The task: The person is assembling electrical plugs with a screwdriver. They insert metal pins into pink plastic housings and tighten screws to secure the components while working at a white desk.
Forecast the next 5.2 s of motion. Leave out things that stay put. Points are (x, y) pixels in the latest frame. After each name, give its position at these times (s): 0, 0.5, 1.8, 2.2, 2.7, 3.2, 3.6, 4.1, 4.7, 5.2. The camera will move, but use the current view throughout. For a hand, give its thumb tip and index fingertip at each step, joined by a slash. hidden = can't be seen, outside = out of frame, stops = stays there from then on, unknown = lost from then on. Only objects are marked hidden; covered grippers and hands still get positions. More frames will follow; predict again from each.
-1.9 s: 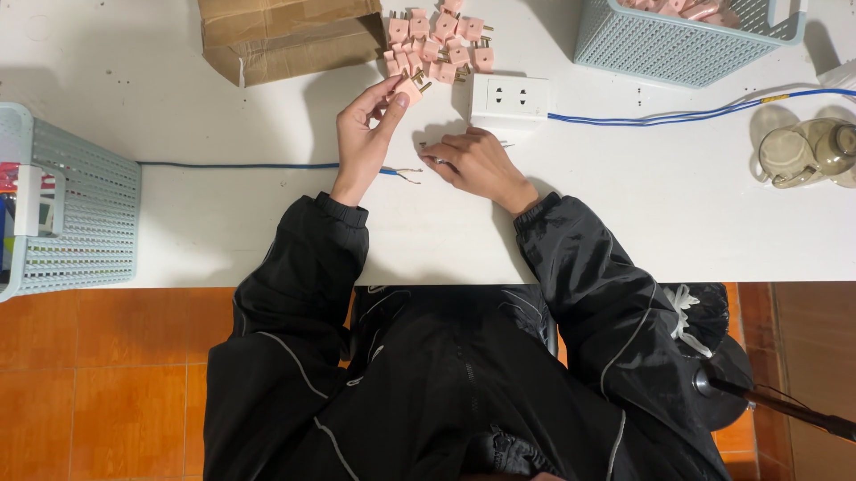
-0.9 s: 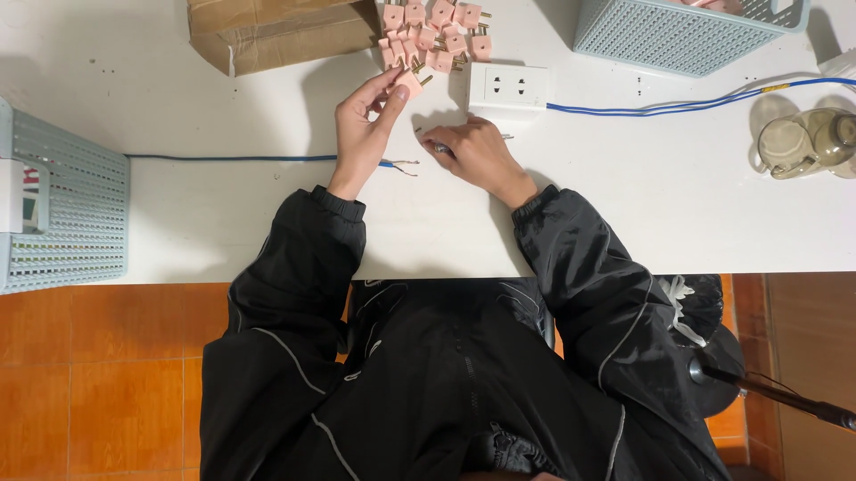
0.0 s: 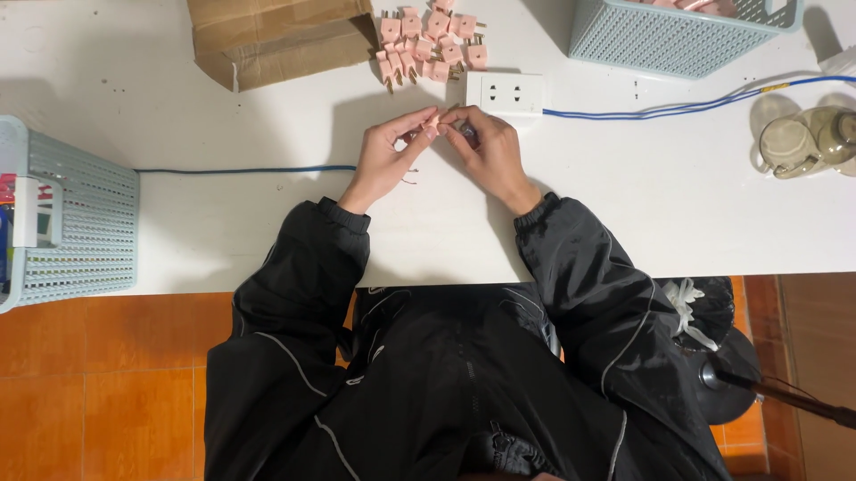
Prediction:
pink two-pin plug: (431, 124) (436, 125) (419, 97) (426, 102) (432, 111) (399, 85) (409, 97) (416, 103) (416, 100) (421, 105)
clear-handled screwdriver: (468, 132) (473, 124) (454, 118) (452, 120) (472, 109) (508, 111) (466, 122) (465, 125) (468, 119) (466, 130)
left hand: (434, 132)/(435, 107) (439, 136)/(442, 112) (418, 110)/(421, 99) (421, 115)/(425, 104) (424, 117)/(430, 109) (386, 95)/(390, 94) (396, 106)/(396, 106) (401, 113)/(401, 108) (408, 114)/(411, 105) (406, 114)/(415, 108)
right hand: (440, 128)/(443, 119) (442, 122)/(448, 127) (438, 118)/(438, 109) (434, 119)/(438, 110) (434, 113)/(455, 99) (500, 108)/(509, 101) (467, 131)/(469, 117) (467, 133)/(468, 121) (470, 129)/(473, 115) (468, 134)/(469, 127)

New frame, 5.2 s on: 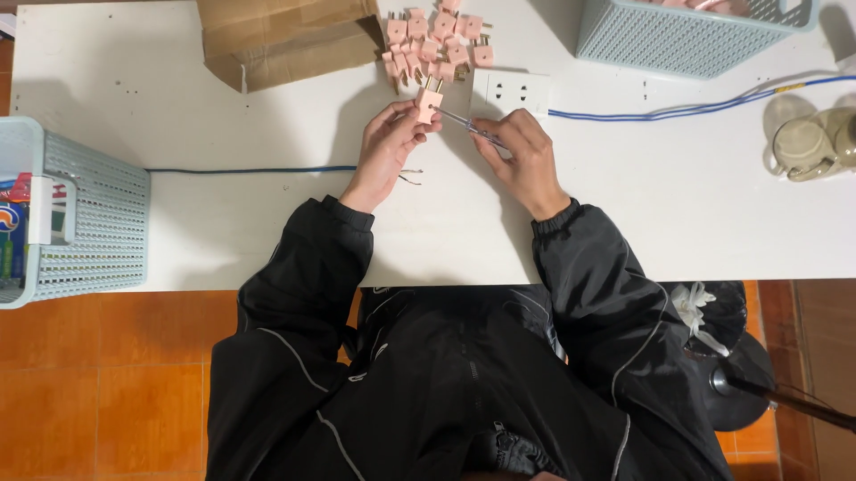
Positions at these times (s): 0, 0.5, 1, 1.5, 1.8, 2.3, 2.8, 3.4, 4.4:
left hand: (414, 112)/(423, 107) (417, 113)/(422, 108) (432, 119)/(428, 106) (432, 121)/(429, 109) (430, 121)/(427, 108) (436, 128)/(433, 114) (435, 126)/(434, 114) (433, 124)/(432, 112) (420, 115)/(419, 102)

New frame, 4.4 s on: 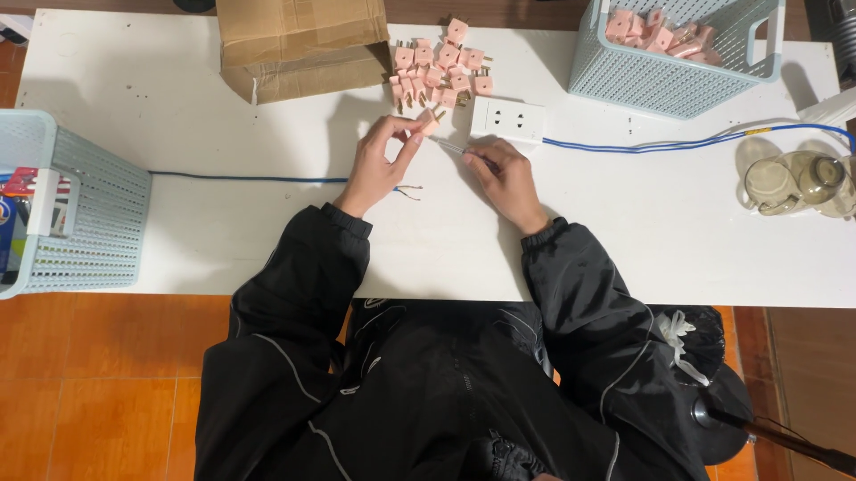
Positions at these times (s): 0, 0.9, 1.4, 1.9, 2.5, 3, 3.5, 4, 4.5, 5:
pink two-pin plug: (427, 123) hidden hidden hidden hidden hidden (422, 125) (422, 126) (471, 154) (491, 187)
clear-handled screwdriver: (465, 152) hidden hidden hidden (506, 158) (498, 177) (520, 153) (547, 130) (570, 154) (570, 172)

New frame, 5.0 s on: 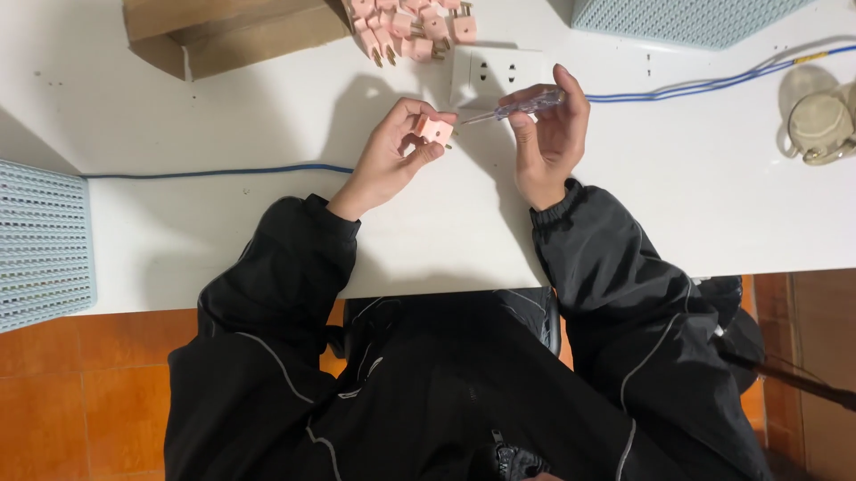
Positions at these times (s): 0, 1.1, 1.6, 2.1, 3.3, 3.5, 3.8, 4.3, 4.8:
pink two-pin plug: (436, 131) (440, 159) (439, 155) (445, 148) (448, 162) (448, 161) (451, 157) stops
clear-handled screwdriver: (515, 107) (474, 147) (470, 144) (451, 137) (457, 144) (458, 143) (456, 141) (452, 133) (452, 133)
left hand: (444, 143)/(433, 124) (452, 173)/(447, 143) (459, 170)/(456, 137) (458, 166)/(448, 133) (458, 175)/(448, 150) (457, 173)/(445, 154) (458, 169)/(444, 151) stops
right hand: (518, 110)/(556, 70) (476, 151)/(486, 114) (472, 150)/(472, 116) (452, 134)/(429, 115) (453, 154)/(447, 127) (448, 154)/(446, 128) (450, 147)/(439, 124) (453, 138)/(443, 113) (449, 138)/(440, 110)

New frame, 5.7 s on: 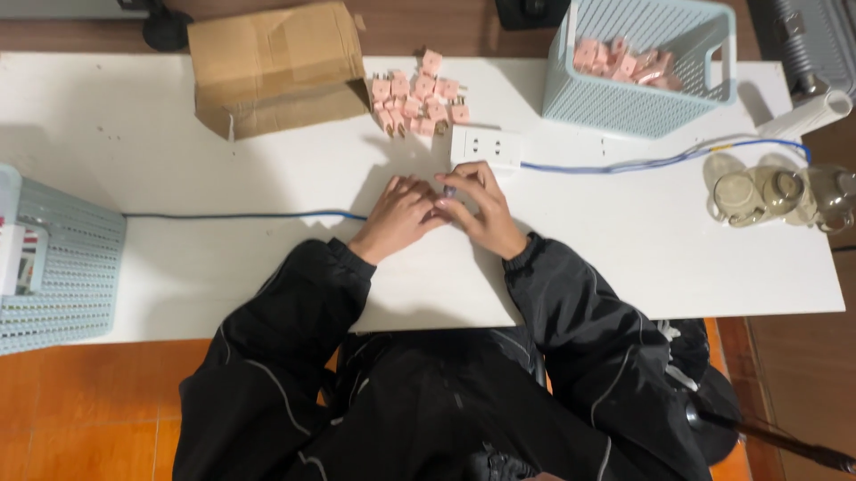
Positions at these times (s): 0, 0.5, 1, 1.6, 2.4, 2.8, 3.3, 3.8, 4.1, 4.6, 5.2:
pink two-pin plug: (445, 209) (447, 209) (444, 210) hidden hidden hidden (437, 199) (408, 175) stops
clear-handled screwdriver: (448, 191) (455, 190) (451, 189) (452, 188) (453, 185) (496, 165) (489, 197) (478, 225) (470, 231) (456, 212) (475, 190)
left hand: (445, 219)/(433, 207) (445, 220)/(435, 205) (446, 221)/(436, 205) (445, 219)/(435, 205) (447, 219)/(432, 209) (449, 208)/(442, 200) (425, 186)/(434, 178) (395, 164)/(404, 160) stops
right hand: (446, 194)/(440, 172) (452, 192)/(442, 167) (448, 193)/(443, 171) (445, 193)/(444, 166) (445, 192)/(443, 166) (495, 167)/(508, 137) (479, 191)/(463, 187) (454, 224)/(439, 220) (454, 226)/(431, 221) (430, 209)/(419, 201) (458, 180)/(448, 172)

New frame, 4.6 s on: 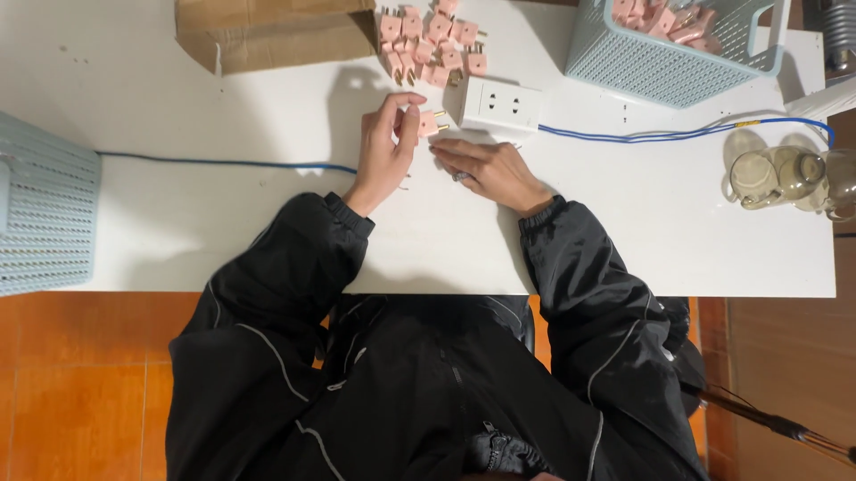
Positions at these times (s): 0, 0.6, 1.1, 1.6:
pink two-pin plug: (427, 123) (427, 127) (446, 140) (460, 169)
clear-handled screwdriver: (473, 170) (494, 148) (555, 127) (495, 177)
left hand: (414, 108)/(424, 105) (413, 113)/(423, 108) (437, 125)/(447, 121) (458, 160)/(458, 144)
right hand: (447, 165)/(434, 155) (477, 135)/(467, 126) (519, 123)/(528, 96) (459, 183)/(462, 161)

